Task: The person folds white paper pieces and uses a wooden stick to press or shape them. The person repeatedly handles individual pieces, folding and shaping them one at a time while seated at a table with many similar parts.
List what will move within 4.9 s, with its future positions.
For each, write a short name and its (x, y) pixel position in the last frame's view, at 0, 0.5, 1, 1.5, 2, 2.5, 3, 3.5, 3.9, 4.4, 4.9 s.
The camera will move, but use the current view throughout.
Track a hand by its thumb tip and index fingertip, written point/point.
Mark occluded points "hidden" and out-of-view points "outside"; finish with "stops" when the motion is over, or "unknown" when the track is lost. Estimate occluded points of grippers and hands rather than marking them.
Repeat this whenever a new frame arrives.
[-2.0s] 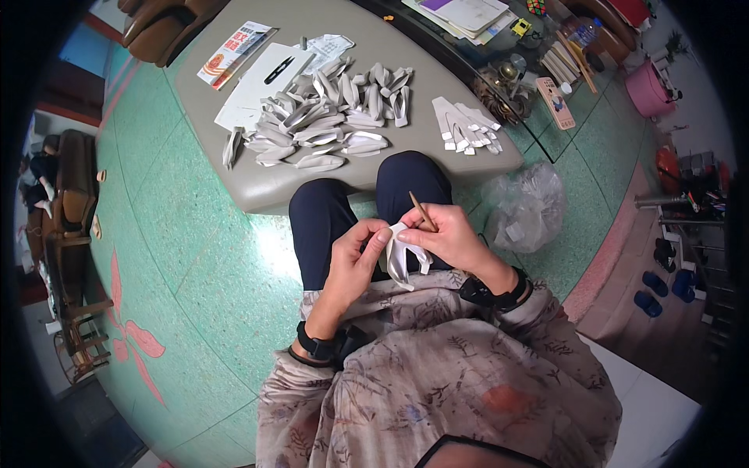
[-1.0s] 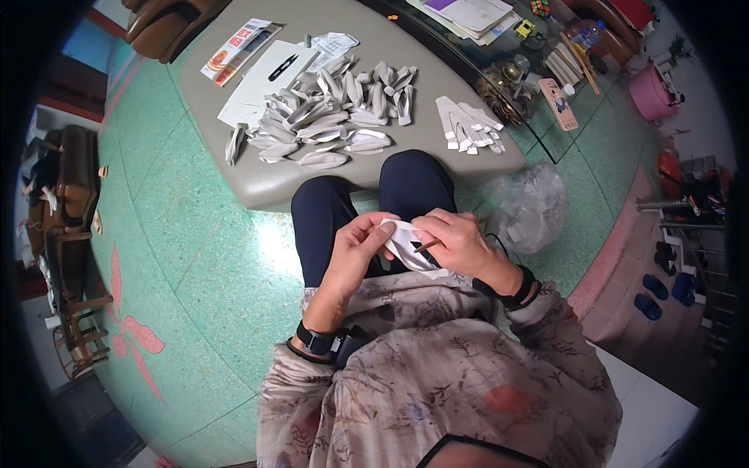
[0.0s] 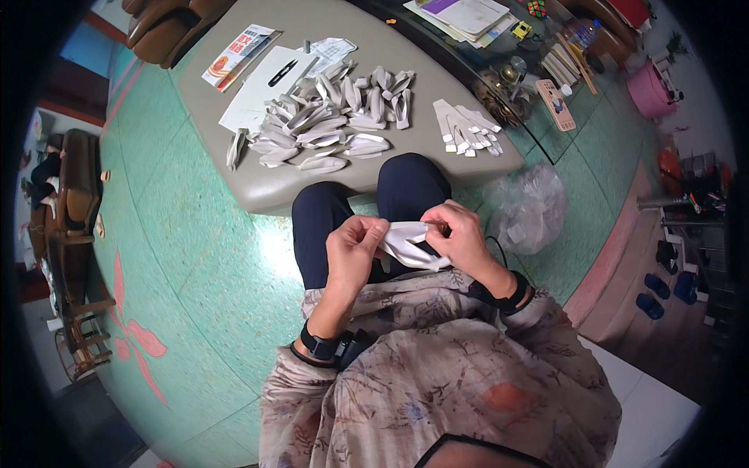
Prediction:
white V-shaped folded piece: (405, 240) (399, 239) (410, 273) (414, 283) (419, 275) (412, 269) (407, 268) (403, 264) (402, 259) (422, 238) (419, 238)
thin wooden stick: (435, 225) (432, 229) (463, 251) (469, 257) (447, 250) hidden hidden hidden (446, 239) (449, 228) (452, 215)
left hand: (384, 221)/(386, 225) (372, 222)/(378, 226) (388, 262)/(390, 258) (398, 269)/(400, 264) (399, 262)/(402, 257) (397, 258)/(398, 252) (405, 252)/(406, 247) (400, 248)/(398, 248) (401, 235)/(391, 239) (410, 231)/(407, 218) (401, 231)/(403, 223)
right hand: (432, 227)/(430, 222) (429, 224)/(427, 217) (440, 264)/(430, 256) (440, 271)/(433, 266) (434, 256)/(440, 240) (429, 252)/(438, 248) (425, 246)/(432, 248) (430, 244)/(438, 244) (425, 250)/(430, 253) (420, 217)/(426, 218) (426, 216)/(425, 223)

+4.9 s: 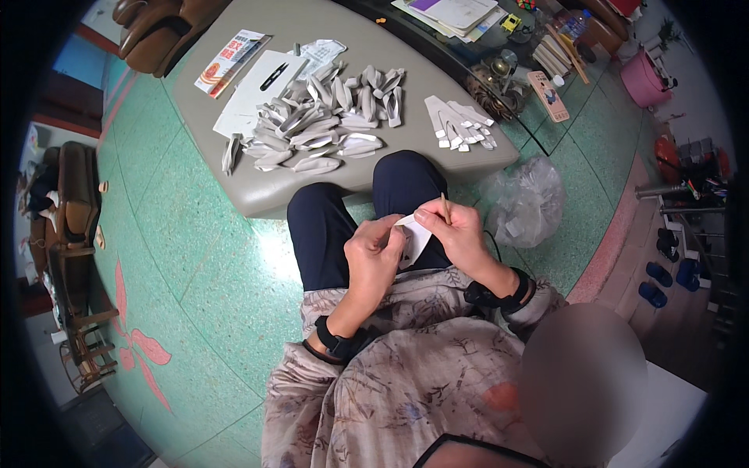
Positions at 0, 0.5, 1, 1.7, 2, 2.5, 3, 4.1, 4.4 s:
white V-shaped folded piece: (414, 235) (416, 235) (417, 241) (412, 245) (413, 248) (413, 251) (407, 256) stops
thin wooden stick: (446, 211) (460, 213) hidden hidden hidden hidden (431, 244) (432, 258) (432, 263)
left hand: (396, 228)/(398, 221) (403, 238)/(404, 217) (408, 231)/(403, 225) (399, 238)/(396, 231) (396, 237)/(391, 234) (394, 246)/(390, 237) (398, 244)/(389, 225) (391, 243)/(387, 239) (388, 236)/(386, 231)
right hand: (420, 213)/(419, 219) (431, 213)/(429, 213) (425, 217)/(423, 218) (422, 222)/(423, 220) (421, 225)/(422, 222) (419, 234)/(418, 229) (430, 245)/(429, 240) (412, 249)/(409, 238) (410, 247)/(409, 237)

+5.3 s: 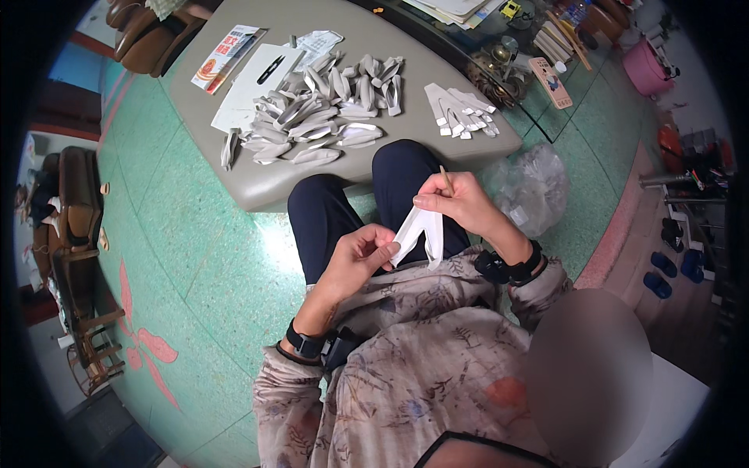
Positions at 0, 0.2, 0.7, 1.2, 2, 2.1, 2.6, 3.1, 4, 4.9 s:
white V-shaped folded piece: (421, 228) (418, 236) (382, 221) (389, 202) (389, 215) (394, 212) (396, 217) (404, 210) (397, 216) (390, 218)
thin wooden stick: (447, 184) (431, 189) (400, 205) (415, 207) (438, 210) (441, 211) (419, 206) (421, 204) (425, 201) (447, 235)
left hand: (396, 242)/(397, 245) (402, 224)/(391, 235) (370, 202)/(389, 219) (385, 217)/(382, 211) (388, 231)/(385, 214) (387, 225)/(385, 219) (383, 206)/(387, 210) (401, 221)/(397, 224) (397, 220)/(384, 208) (388, 215)/(392, 217)
right hand: (416, 202)/(419, 205) (402, 210)/(409, 213) (400, 213)/(399, 210) (407, 215)/(407, 209) (411, 222)/(404, 216) (406, 220)/(403, 214) (404, 217)/(403, 215) (410, 212)/(417, 212) (401, 211)/(402, 201) (425, 235)/(425, 245)

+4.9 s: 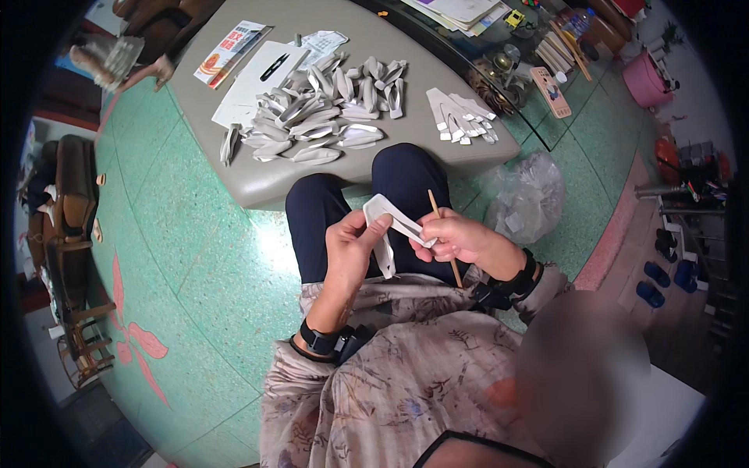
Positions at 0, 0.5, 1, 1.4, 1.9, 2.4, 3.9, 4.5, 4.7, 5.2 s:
white V-shaped folded piece: (389, 219) (396, 231) (391, 232) (385, 232) (386, 236) (371, 225) (400, 225) (402, 202) (402, 204) (409, 206)
thin wooden stick: (445, 238) (443, 224) (446, 227) (435, 223) (420, 218) (441, 228) hidden (435, 217) stops
left hand: (387, 216)/(390, 218) (402, 239)/(404, 234) (398, 234)/(401, 234) (395, 231)/(396, 233) (386, 224)/(392, 231) (388, 228)/(390, 229) (399, 247)/(406, 230) (392, 220)/(388, 212) (387, 214)/(384, 212) (396, 218)/(391, 216)
right hand: (423, 237)/(423, 247) (414, 224)/(413, 230) (415, 233)/(416, 235) (413, 230)/(412, 227) (406, 235)/(418, 238) (406, 223)/(406, 231) (402, 226)/(408, 228) (403, 204)/(403, 211) stops

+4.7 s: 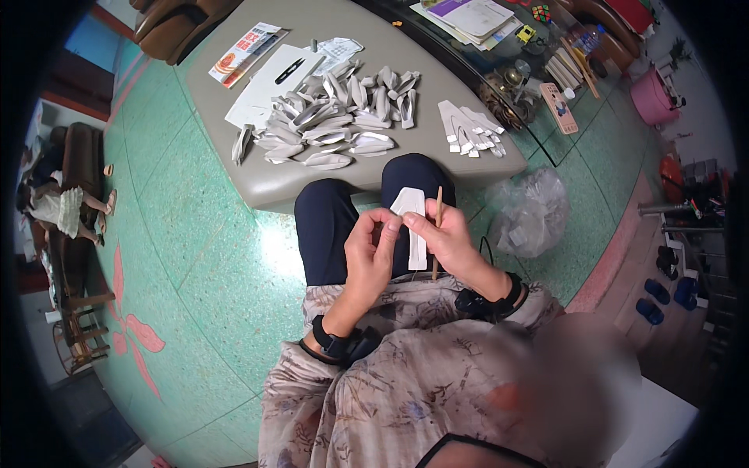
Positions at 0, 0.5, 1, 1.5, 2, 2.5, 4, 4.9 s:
white V-shaped folded piece: (411, 212) (419, 214) (414, 213) (427, 205) (421, 206) (430, 204) (420, 205) (410, 204)
left hand: (396, 221)/(394, 219) (404, 226)/(400, 223) (397, 222)/(393, 223) (406, 227)/(399, 224) (399, 221)/(392, 225) (401, 222)/(393, 224) (392, 243)/(392, 248) (404, 236)/(410, 244)
right hand: (410, 216)/(410, 224) (414, 213)/(409, 220) (411, 207)/(409, 220) (420, 210)/(415, 216) (417, 209)/(413, 216) (418, 207)/(415, 209) (416, 197)/(412, 203) (416, 211)/(421, 220)

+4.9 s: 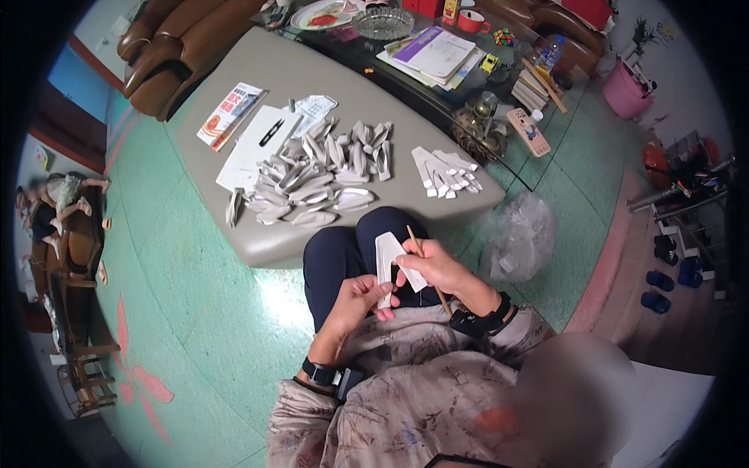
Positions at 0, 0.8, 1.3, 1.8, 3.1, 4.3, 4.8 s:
white V-shaped folded piece: (391, 255) (436, 139) (455, 163) stops
thin wooden stick: (427, 267) (436, 146) (408, 197) (399, 228) (393, 253) (379, 253) (382, 257)
white V-shaped folded piece: (353, 199) (354, 196) (378, 197) (393, 243) (386, 264) (370, 256) (376, 252)
left hand: (390, 284)/(396, 290) (363, 206)/(359, 205) (384, 230)/(386, 211) (375, 229)/(375, 222) (368, 250)/(373, 245) (377, 254)/(379, 248) (368, 254)/(367, 243)
right hand: (398, 260)/(404, 267) (439, 151)/(448, 149) (392, 202)/(400, 209) (392, 230)/(394, 218) (394, 256)/(401, 266) (385, 258)/(393, 264) (392, 259)/(398, 259)

